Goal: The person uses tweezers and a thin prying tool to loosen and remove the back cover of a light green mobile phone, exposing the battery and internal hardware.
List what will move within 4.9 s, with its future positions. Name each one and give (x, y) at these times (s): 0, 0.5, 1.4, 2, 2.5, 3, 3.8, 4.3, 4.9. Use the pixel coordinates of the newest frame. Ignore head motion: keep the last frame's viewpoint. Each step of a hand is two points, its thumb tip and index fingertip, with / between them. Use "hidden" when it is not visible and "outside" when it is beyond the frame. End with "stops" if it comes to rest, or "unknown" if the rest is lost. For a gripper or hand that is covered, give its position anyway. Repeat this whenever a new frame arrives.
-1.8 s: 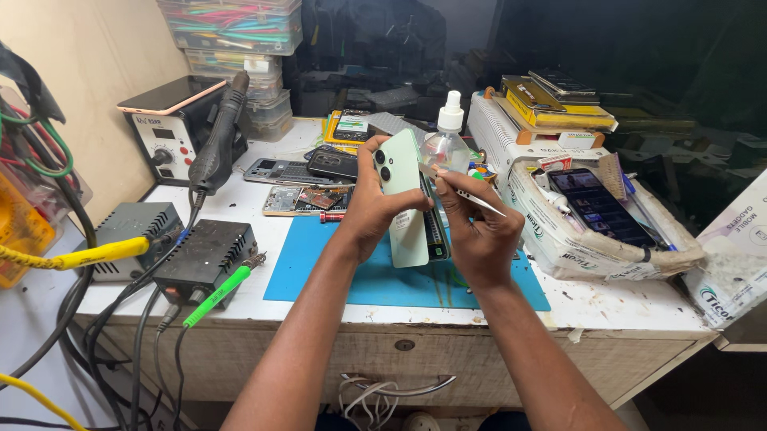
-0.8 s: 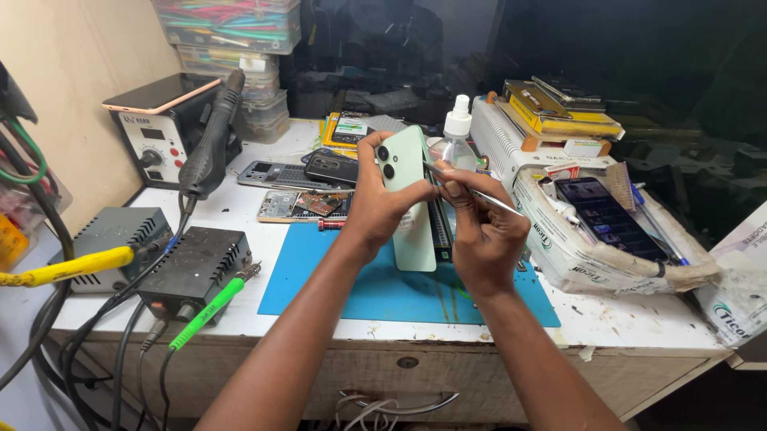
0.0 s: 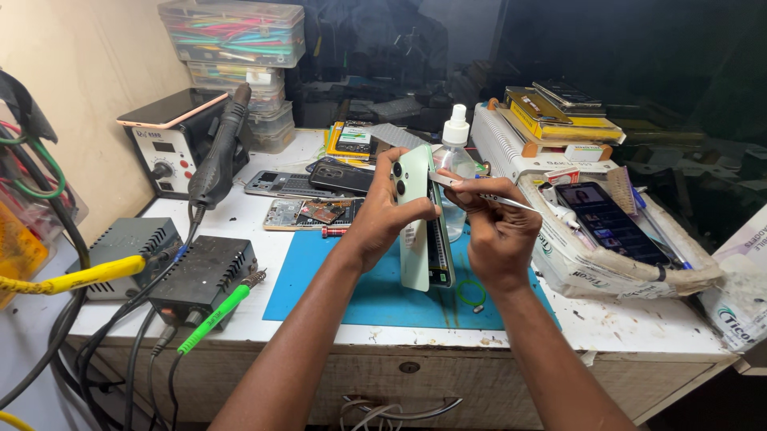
light green mobile phone: (419, 220) (402, 206) (402, 213) (397, 218) (395, 215) (398, 216) (406, 215) (399, 222) (402, 220)
metal tweezers: (483, 195) (454, 165) (454, 183) (455, 183) (459, 183) (460, 180) (465, 178) (458, 166) (464, 173)
left hand: (434, 211)/(408, 152) (412, 186)/(377, 147) (409, 189)/(376, 154) (405, 183)/(390, 154) (398, 179)/(385, 151) (404, 183)/(386, 152) (416, 187)/(395, 149) (404, 182)/(402, 151) (413, 182)/(396, 145)
right hand: (464, 196)/(460, 189) (429, 166)/(430, 155) (438, 176)/(431, 164) (441, 176)/(431, 166) (446, 176)/(437, 168) (447, 175)/(439, 165) (447, 170)/(440, 161) (465, 156)/(446, 155) (450, 168)/(442, 156)

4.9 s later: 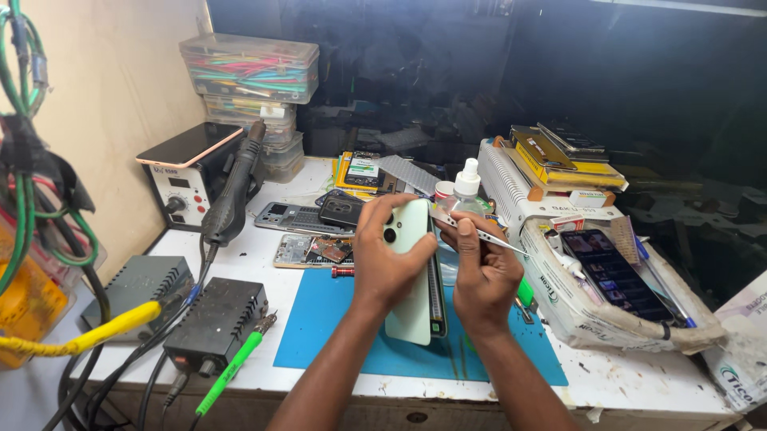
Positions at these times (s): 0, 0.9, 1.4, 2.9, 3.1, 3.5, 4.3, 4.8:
metal tweezers: (477, 232) (483, 221) (480, 203) (471, 204) (472, 202) (476, 201) (472, 201) (465, 198)
left hand: (428, 238)/(412, 200) (432, 237)/(425, 188) (434, 237)/(419, 191) (435, 239)/(417, 188) (437, 237)/(415, 189) (434, 235)/(414, 190) (434, 237)/(412, 190) (433, 237)/(402, 196)
right hand: (464, 227)/(456, 214) (474, 216)/(460, 209) (461, 201)/(450, 190) (465, 199)/(449, 199) (465, 198)/(448, 196) (467, 195)/(454, 191) (462, 194)/(448, 192) (457, 191)/(440, 194)

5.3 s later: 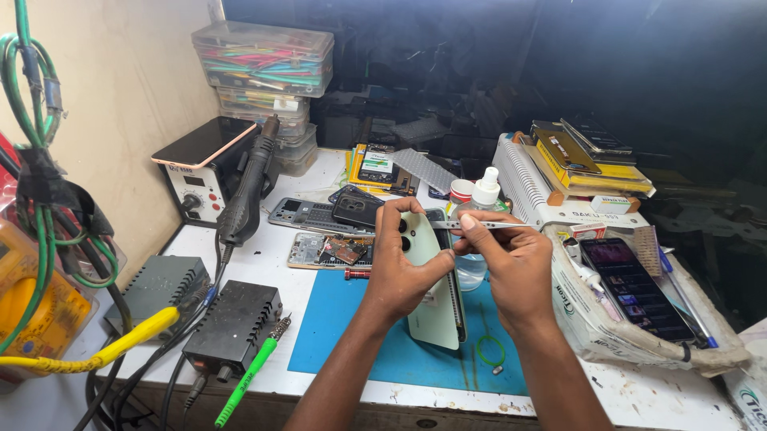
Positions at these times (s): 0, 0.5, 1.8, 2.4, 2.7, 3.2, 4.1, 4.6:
metal tweezers: (482, 225) (481, 225) (485, 225) (481, 225) (488, 228) (482, 214) (479, 213) (560, 261)
left hand: (448, 257)/(422, 211) (451, 260)/(422, 214) (449, 253)/(418, 209) (450, 259)/(422, 209) (451, 252)/(419, 208) (453, 257)/(426, 206) (452, 251)/(417, 204) (437, 243)/(407, 205)
right hand: (468, 222)/(461, 214) (477, 220)/(464, 216) (475, 221)/(470, 214) (486, 217)/(471, 219) (478, 223)/(468, 216) (481, 206)/(474, 201) (473, 206)/(464, 201) (562, 258)/(556, 250)

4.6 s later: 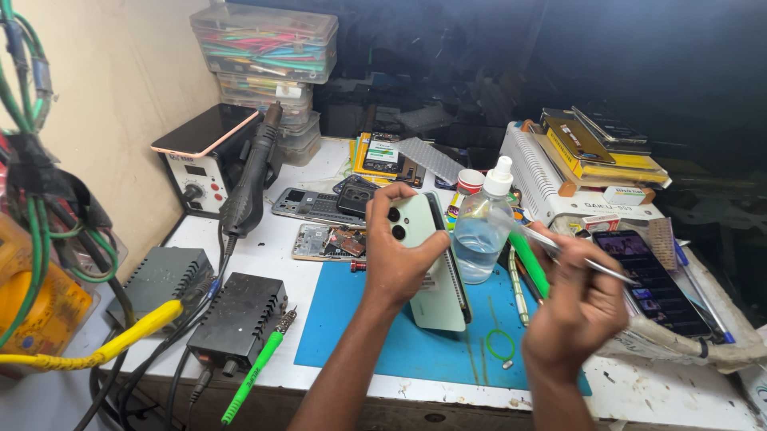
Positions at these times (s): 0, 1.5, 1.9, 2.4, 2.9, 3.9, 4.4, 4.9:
light green mobile phone: (431, 262) (468, 218) (473, 278) (466, 278) (452, 272) (451, 276) (455, 280) (460, 282)
metal tweezers: (573, 254) hidden hidden hidden (565, 283) (551, 290) (541, 295) (538, 285)
left hand: (445, 235)/(413, 196) (402, 195)/(401, 204) (522, 293)/(467, 200) (493, 257)/(460, 223) (463, 248)/(434, 220) (468, 257)/(435, 225) (483, 266)/(439, 226) (482, 276)/(447, 227)
right hand: (576, 251)/(569, 242) (528, 234)/(527, 224) (502, 235)/(503, 231) (572, 227)/(539, 246) (556, 285)/(548, 278) (534, 289)/(534, 280) (516, 299)/(523, 288) (517, 287)/(524, 282)

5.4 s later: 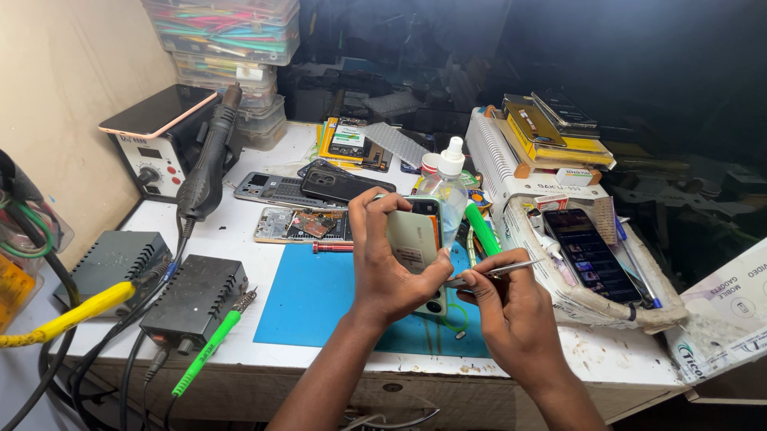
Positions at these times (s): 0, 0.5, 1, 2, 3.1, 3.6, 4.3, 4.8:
light green mobile phone: (418, 256) (420, 256) (417, 255) (419, 255) (425, 259) (430, 258) (439, 263) (432, 261)
metal tweezers: (493, 272) (496, 260) (491, 265) (493, 262) (485, 245) (493, 248) (491, 266) (510, 267)
left hand: (440, 253)/(404, 204) (444, 256)/(412, 203) (443, 254)/(408, 200) (441, 253)/(409, 202) (449, 264)/(417, 201) (466, 265)/(430, 225) (412, 286)/(448, 262) (409, 302)/(444, 257)
right hand: (471, 276)/(481, 271) (478, 263)/(485, 258) (484, 261)/(486, 260) (475, 266)/(480, 256) (465, 250)/(467, 256) (472, 253)/(473, 258) (476, 269)/(477, 272) (510, 262)/(508, 264)

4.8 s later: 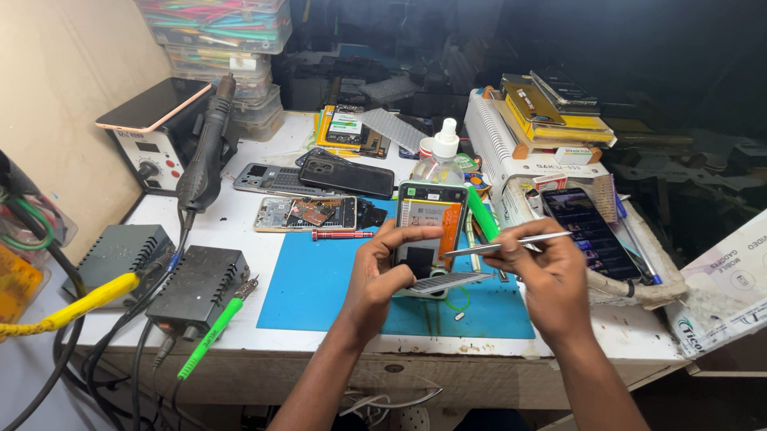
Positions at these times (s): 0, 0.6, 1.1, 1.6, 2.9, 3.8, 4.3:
light green mobile phone: (429, 241) (436, 243) (421, 243) (396, 236) (366, 229) (378, 223) (375, 226)
metal tweezers: (507, 244) (510, 259) (640, 183) (590, 203) (563, 250) (468, 245) (462, 229)
left hand: (407, 281)/(441, 236) (426, 248)/(441, 242) (424, 239)/(429, 240) (398, 229)/(400, 224) (399, 216)/(372, 204) (412, 225)/(376, 199) (405, 213)/(369, 199)
right hand: (507, 239)/(505, 242) (505, 254)/(506, 255) (615, 182)/(601, 182) (554, 238)/(592, 231) (577, 225)/(548, 244) (456, 244)/(459, 239) (463, 222)/(461, 214)

